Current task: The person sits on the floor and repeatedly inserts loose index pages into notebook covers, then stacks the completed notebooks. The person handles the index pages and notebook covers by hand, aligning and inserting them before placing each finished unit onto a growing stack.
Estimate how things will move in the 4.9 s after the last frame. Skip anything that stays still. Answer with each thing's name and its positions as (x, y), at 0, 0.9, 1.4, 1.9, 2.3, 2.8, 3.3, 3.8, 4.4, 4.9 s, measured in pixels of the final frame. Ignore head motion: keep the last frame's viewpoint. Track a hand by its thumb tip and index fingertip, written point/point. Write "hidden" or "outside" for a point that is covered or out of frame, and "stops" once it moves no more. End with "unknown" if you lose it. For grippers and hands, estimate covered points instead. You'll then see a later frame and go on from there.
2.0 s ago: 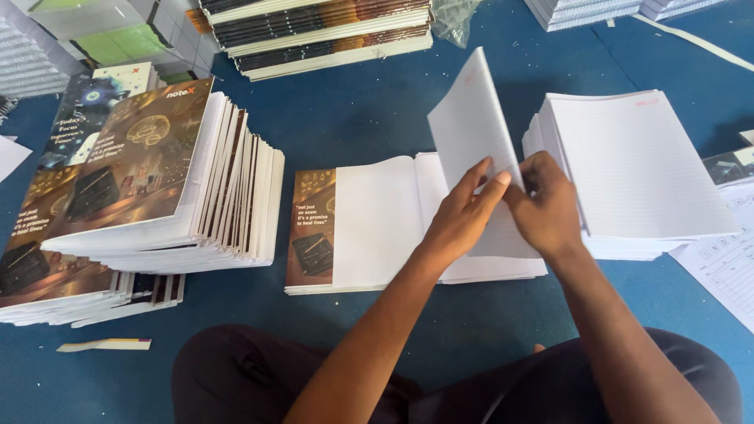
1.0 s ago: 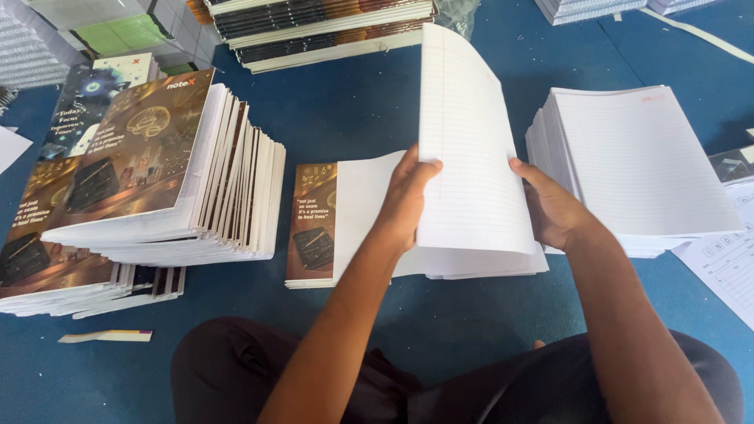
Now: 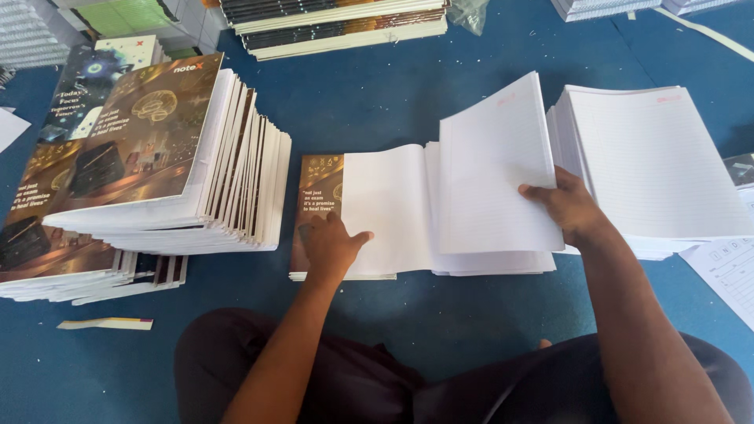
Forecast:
bundle of lined pages: (497, 171) (481, 182) (482, 183) (475, 187) (467, 184) (465, 187) hidden hidden hidden hidden
folded white index sheet: (406, 210) (387, 210) (416, 201) (409, 200) (401, 200) (399, 199) (428, 193) (421, 194) stops
left hand: (370, 237)/(336, 225) (362, 218)/(362, 210) (404, 220)/(421, 215) (420, 228)/(411, 203) (391, 212)/(388, 192) (405, 215)/(385, 184) (403, 215)/(385, 182) (380, 199)/(387, 190) stops
right hand: (523, 188)/(532, 174) (505, 197)/(515, 184) (497, 202)/(503, 190) (484, 207)/(492, 192) (476, 203)/(484, 189) (468, 207)/(478, 192) (478, 201)/(477, 195) (471, 203)/(467, 194) stops

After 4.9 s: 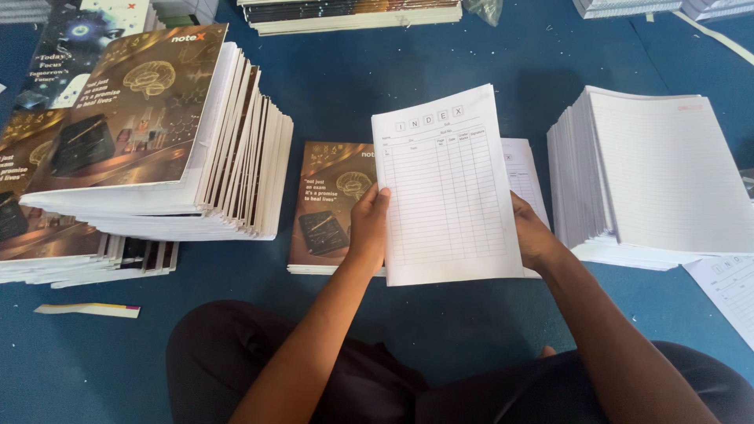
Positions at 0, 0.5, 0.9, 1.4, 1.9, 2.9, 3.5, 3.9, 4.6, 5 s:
folded white index sheet: (445, 188) (442, 190) (447, 194) (439, 191) (447, 197) (481, 173) (485, 174) (487, 175) (456, 203) (465, 191)
brown noteX notebook cover: (337, 203) (337, 203) (337, 203) (337, 203) (337, 203) (355, 202) (362, 212) (357, 202) (373, 197) (380, 195)
left hand: (387, 191)/(398, 181) (395, 192)/(405, 189) (402, 192)/(409, 186) (403, 183)/(414, 175) (400, 190)/(410, 184) (381, 247)/(374, 221) (376, 280)/(382, 258) (370, 242)/(366, 238) (412, 243)/(395, 235) (374, 217)/(353, 193)
right hand: (481, 203)/(475, 192) (479, 203)/(471, 193) (472, 204)/(474, 202) (509, 182)/(471, 197) (501, 181)/(476, 189) (508, 191)/(509, 178) (514, 193)/(515, 182) (515, 193)/(515, 180) (461, 215)/(461, 204) (461, 213)/(460, 200)

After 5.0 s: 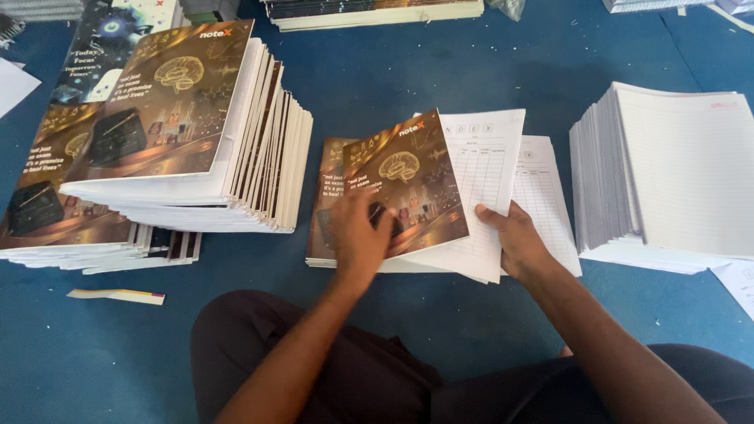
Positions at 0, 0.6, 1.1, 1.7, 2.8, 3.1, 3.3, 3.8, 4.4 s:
folded white index sheet: (483, 188) (481, 178) (490, 176) (498, 178) hidden hidden hidden hidden hidden
brown noteX notebook cover: (403, 188) (407, 189) (412, 185) (424, 185) (432, 184) (433, 180) (431, 176) (431, 182) (423, 180)
left hand: (392, 213)/(371, 189) (367, 204)/(343, 183) (364, 197)/(349, 163) (368, 198)/(351, 160) (375, 199)/(359, 160) (379, 196)/(361, 160) (381, 196)/(365, 161) (383, 199)/(388, 190) (379, 194)/(384, 184)
right hand: (479, 210)/(477, 197) (475, 207)/(471, 194) (474, 209)/(466, 194) (473, 216)/(467, 192) (475, 219)/(470, 210) (473, 222)/(470, 210) (473, 232)/(471, 213) (469, 237)/(467, 214) (482, 204)/(477, 185)

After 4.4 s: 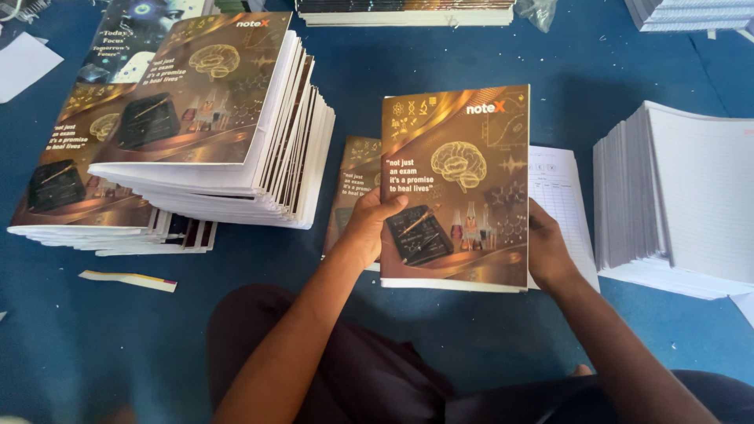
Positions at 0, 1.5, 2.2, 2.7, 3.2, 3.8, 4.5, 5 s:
brown noteX notebook cover: (455, 188) (271, 52) (198, 76) (205, 88) (198, 91) (207, 90) (196, 83) (196, 83)
left hand: (405, 199)/(410, 189) (360, 170)/(387, 177) (388, 200)/(384, 189) (394, 201)/(387, 199) (389, 198)/(397, 181) (361, 174)/(386, 170) (380, 183)/(392, 191) (407, 204)/(406, 196)
right hand: (510, 217)/(505, 197) (340, 83)/(339, 69) (230, 111)/(232, 102) (236, 119)/(247, 125) (240, 127)/(261, 120) (246, 132)/(283, 117) (360, 124)/(374, 123) (509, 229)/(532, 207)

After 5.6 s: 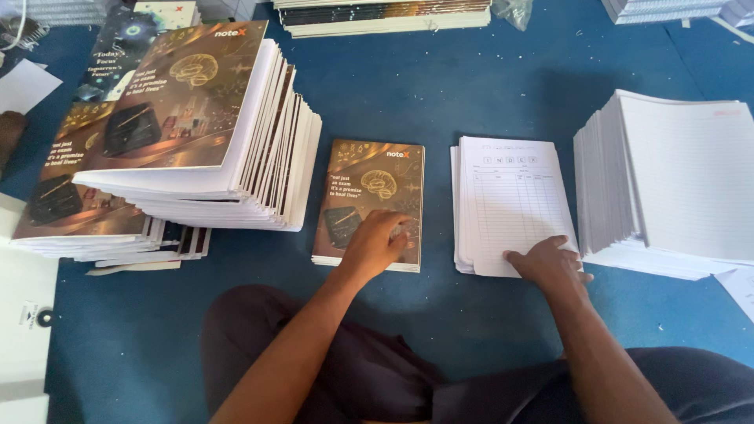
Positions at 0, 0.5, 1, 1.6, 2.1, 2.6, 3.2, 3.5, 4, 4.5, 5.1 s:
folded white index sheet: (516, 204) (517, 204) (518, 203) (514, 202) (491, 201) (478, 202) (453, 214) stops
bundle of lined pages: (693, 175) (693, 175) (693, 175) (693, 175) (693, 175) (693, 175) (693, 175) (693, 175) (693, 175) (702, 169) (686, 157)
left hand: (407, 235)/(408, 217) (464, 278)/(482, 252) (469, 280)/(479, 257) (466, 274)/(476, 252) (431, 211)/(431, 214) (403, 218)/(403, 220) (365, 229)/(357, 229) (363, 229)/(356, 226) (370, 222)/(348, 210) (377, 212)/(359, 194) (382, 212)/(371, 201)
right hand: (506, 254)/(569, 239) (505, 256)/(570, 234) (505, 258)/(572, 235) (490, 242)/(518, 205) (470, 230)/(474, 213) (485, 237)/(493, 222) (472, 252)/(476, 230) (495, 223)/(495, 208) (694, 188)/(704, 179) (740, 220)/outside (719, 188)/(733, 182)

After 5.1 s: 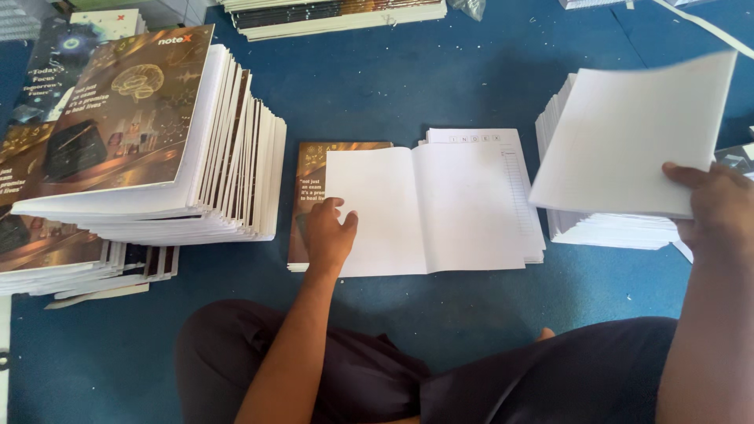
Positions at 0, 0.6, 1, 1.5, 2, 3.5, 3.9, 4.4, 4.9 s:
folded white index sheet: (419, 210) (413, 210) (413, 210) (413, 210) (413, 210) (389, 216) (388, 214) (394, 207) (425, 204)
bundle of lined pages: (636, 139) (515, 128) (405, 157) (406, 181) (421, 199) (470, 194) (468, 194) (470, 193) (478, 190)
brown noteX notebook cover: (310, 192) (310, 192) (310, 192) (310, 192) (310, 192) (310, 192) (310, 192) (340, 197) (361, 198)
left hand: (354, 213)/(341, 202) (423, 217)/(431, 215) (403, 198)/(434, 182) (404, 203)/(415, 189) (382, 200)/(397, 187) (345, 237)/(323, 213) (378, 236)/(345, 224) (401, 228)/(381, 219) (439, 242)/(435, 221)
right hand: (667, 166)/(679, 160) (535, 180)/(540, 160) (455, 234)/(450, 200) (409, 256)/(418, 219) (470, 192)/(472, 213) (492, 209)/(502, 184) stops

